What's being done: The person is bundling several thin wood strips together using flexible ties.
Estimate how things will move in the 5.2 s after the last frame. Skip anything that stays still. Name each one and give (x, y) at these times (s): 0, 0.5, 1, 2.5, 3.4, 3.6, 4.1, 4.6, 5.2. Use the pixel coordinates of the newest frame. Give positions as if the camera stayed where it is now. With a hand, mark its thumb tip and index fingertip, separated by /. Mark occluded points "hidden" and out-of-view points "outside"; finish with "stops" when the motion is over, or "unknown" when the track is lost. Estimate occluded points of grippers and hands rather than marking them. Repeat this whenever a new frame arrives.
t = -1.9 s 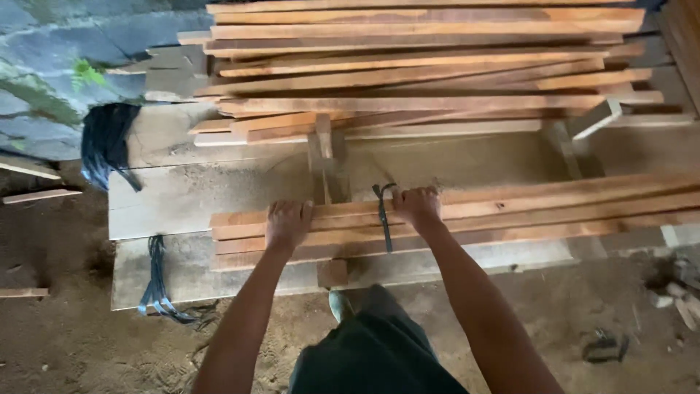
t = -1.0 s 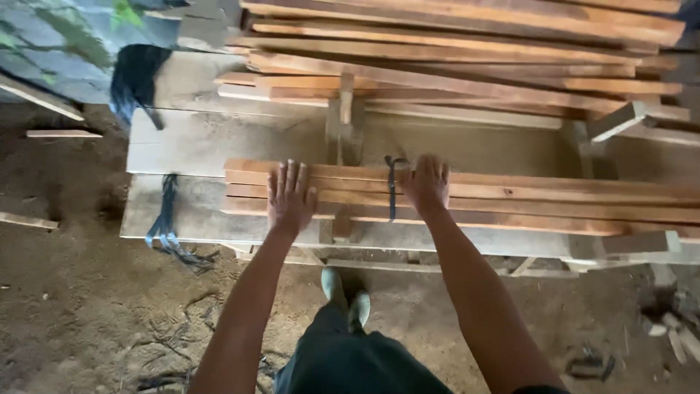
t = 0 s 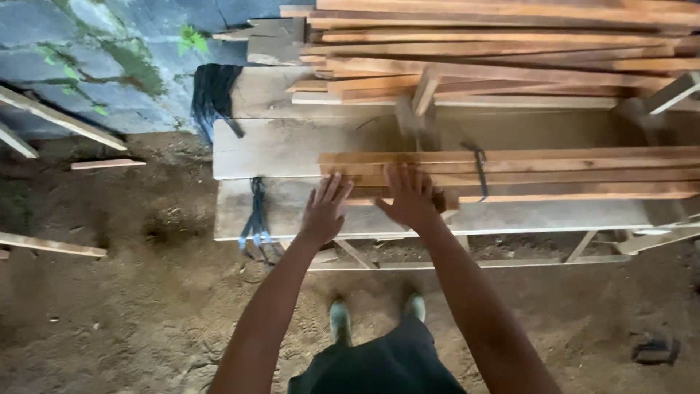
black flexible tie: hidden hidden hidden (299, 200) (487, 160) (511, 167) (541, 167) (539, 114) (548, 102)
left hand: (340, 217)/(350, 184) (339, 223)/(350, 183) (295, 203)/(297, 199) (304, 196)/(307, 206) (485, 175)/(474, 171) (506, 167)/(507, 161) (537, 169)/(529, 162) (487, 102)/(479, 105) (475, 70)/(474, 73)
right hand: (378, 204)/(389, 166) (370, 205)/(383, 171) (369, 205)/(381, 170) (364, 200)/(380, 170) (491, 152)/(490, 170) (519, 162)/(514, 177) (548, 173)/(544, 176) (579, 126)/(578, 133) (623, 138)/(621, 146)

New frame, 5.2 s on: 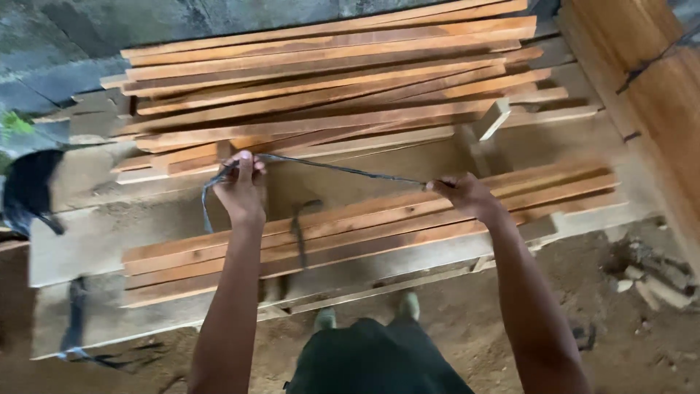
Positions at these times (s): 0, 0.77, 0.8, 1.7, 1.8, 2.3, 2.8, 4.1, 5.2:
bundle of thin wood strips: (377, 232) (377, 232) (377, 232) (377, 232) (378, 224) (373, 225) (381, 224) (395, 212) (395, 212)
black flexible tie: (345, 170) (444, 171) (445, 173) (485, 149) (473, 149) (439, 175) (441, 174) (433, 182) (462, 189)
left hand: (246, 155)/(247, 158) (431, 169)/(425, 175) (433, 169)/(428, 176) (448, 207)/(419, 180) (453, 224)/(432, 188) (438, 244)/(420, 200) (427, 239)/(423, 191) (431, 241)/(426, 233) (442, 244)/(445, 242)
right hand: (438, 189)/(439, 197) (455, 167)/(447, 149) (454, 169)/(443, 151) (481, 151)/(482, 163) (464, 165)/(468, 158) (445, 183)/(446, 185) (443, 176)/(446, 181) (441, 177)/(445, 183) (481, 227)/(476, 207)

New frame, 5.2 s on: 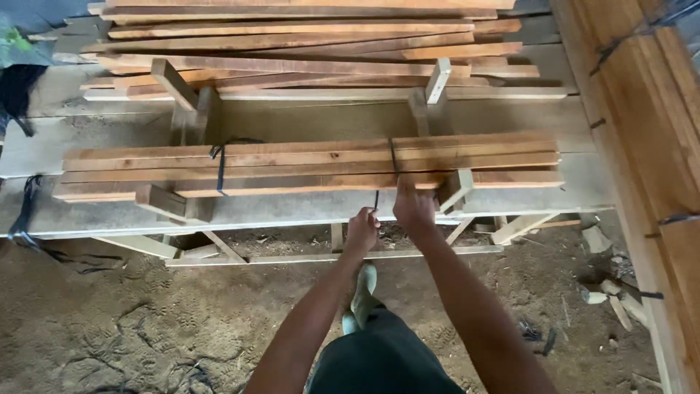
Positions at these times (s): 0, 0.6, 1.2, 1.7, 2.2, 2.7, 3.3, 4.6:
black flexible tie: (394, 159) (388, 156) (382, 146) (381, 158) (387, 152) (387, 146) (385, 142) (393, 153)
left hand: (369, 212)/(375, 212) (388, 224)/(388, 209) (391, 165)/(390, 161) (383, 127)/(379, 135) (393, 122)/(385, 142) (394, 95)/(380, 119) (396, 96)/(388, 115) (395, 133)/(398, 146)
right hand: (403, 198)/(404, 178) (392, 172)/(390, 170) (402, 103)/(397, 95) (391, 122)/(394, 122) (401, 92)/(404, 93) (388, 122)/(384, 116) (389, 112)/(389, 114) (405, 131)/(403, 127)

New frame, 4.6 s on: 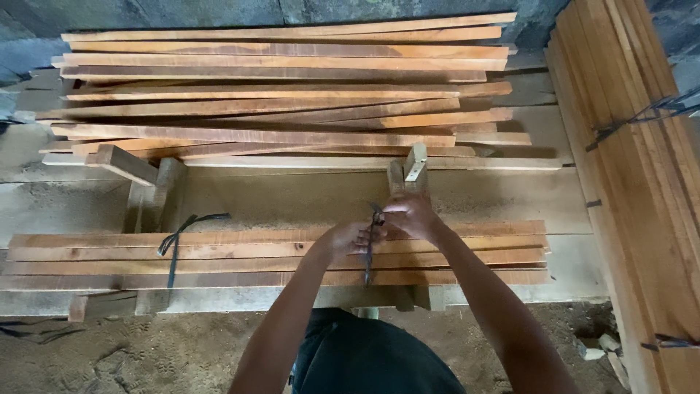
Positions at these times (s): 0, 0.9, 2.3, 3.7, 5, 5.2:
left hand: (373, 220)/(376, 233) (369, 200)/(363, 203) (371, 212)/(367, 220) (362, 195)/(369, 214) (346, 221)/(354, 227) (350, 231)/(357, 249)
right hand: (384, 217)/(383, 211) (382, 193)/(383, 194) (375, 208)/(377, 204) (373, 173)/(369, 186) (353, 187)/(355, 198) (353, 183)/(355, 197)

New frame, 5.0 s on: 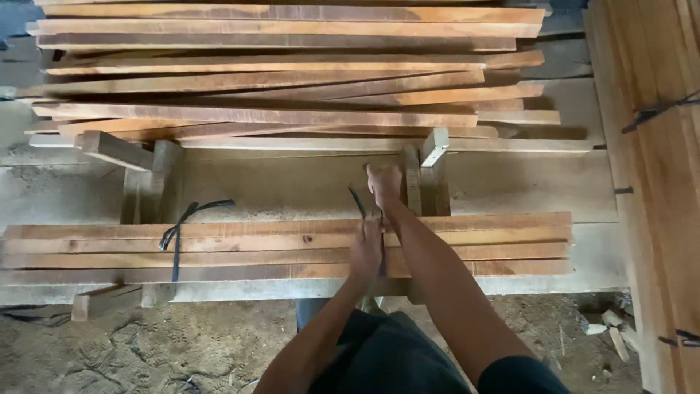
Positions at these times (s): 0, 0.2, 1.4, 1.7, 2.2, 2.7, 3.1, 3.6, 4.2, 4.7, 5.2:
left hand: (368, 213)/(375, 217) (372, 224)/(379, 241) (380, 226)/(386, 242) (383, 226)/(389, 239) (377, 218)/(381, 228) (371, 231)/(382, 238) (376, 213)/(374, 213) (376, 227)/(378, 246) (380, 236)/(380, 229) (368, 179)/(371, 189) (362, 176)/(364, 194)
right hand: (369, 170)/(372, 182) (371, 167)/(373, 182) (371, 169)/(381, 179) (369, 180)/(374, 189) (376, 169)/(380, 182) (361, 179)/(368, 190) (369, 166)/(375, 183) (363, 170)/(370, 185) (385, 163)/(385, 173) (401, 213)/(404, 214) (390, 230)/(383, 228)

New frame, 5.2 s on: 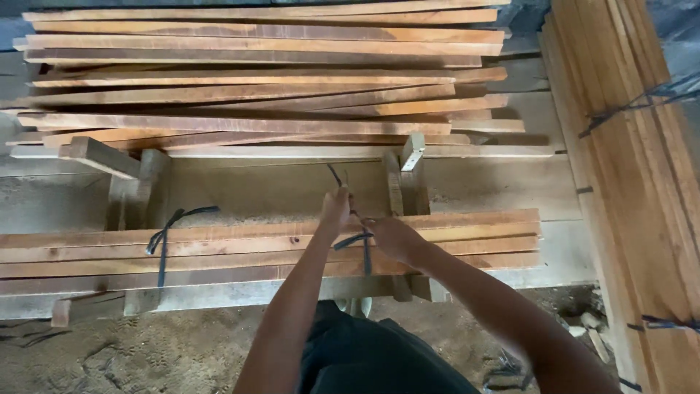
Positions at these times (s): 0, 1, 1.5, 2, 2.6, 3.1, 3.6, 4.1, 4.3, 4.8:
left hand: (345, 182)/(347, 199) (359, 206)/(355, 222) (359, 214)/(357, 205) (366, 212)/(359, 205) (365, 213)/(363, 215) (361, 215)/(351, 216) (367, 220)/(355, 221) (364, 222)/(352, 226) (360, 216)/(344, 225) (359, 215)/(346, 217)
right hand: (373, 229)/(366, 228) (375, 232)/(362, 229) (381, 199)/(377, 205) (343, 177)/(348, 185) (367, 221)/(361, 211) (368, 219)/(371, 218) (370, 222)/(375, 221) (369, 227)/(377, 226) (369, 224)/(373, 222) (362, 214)/(365, 216)

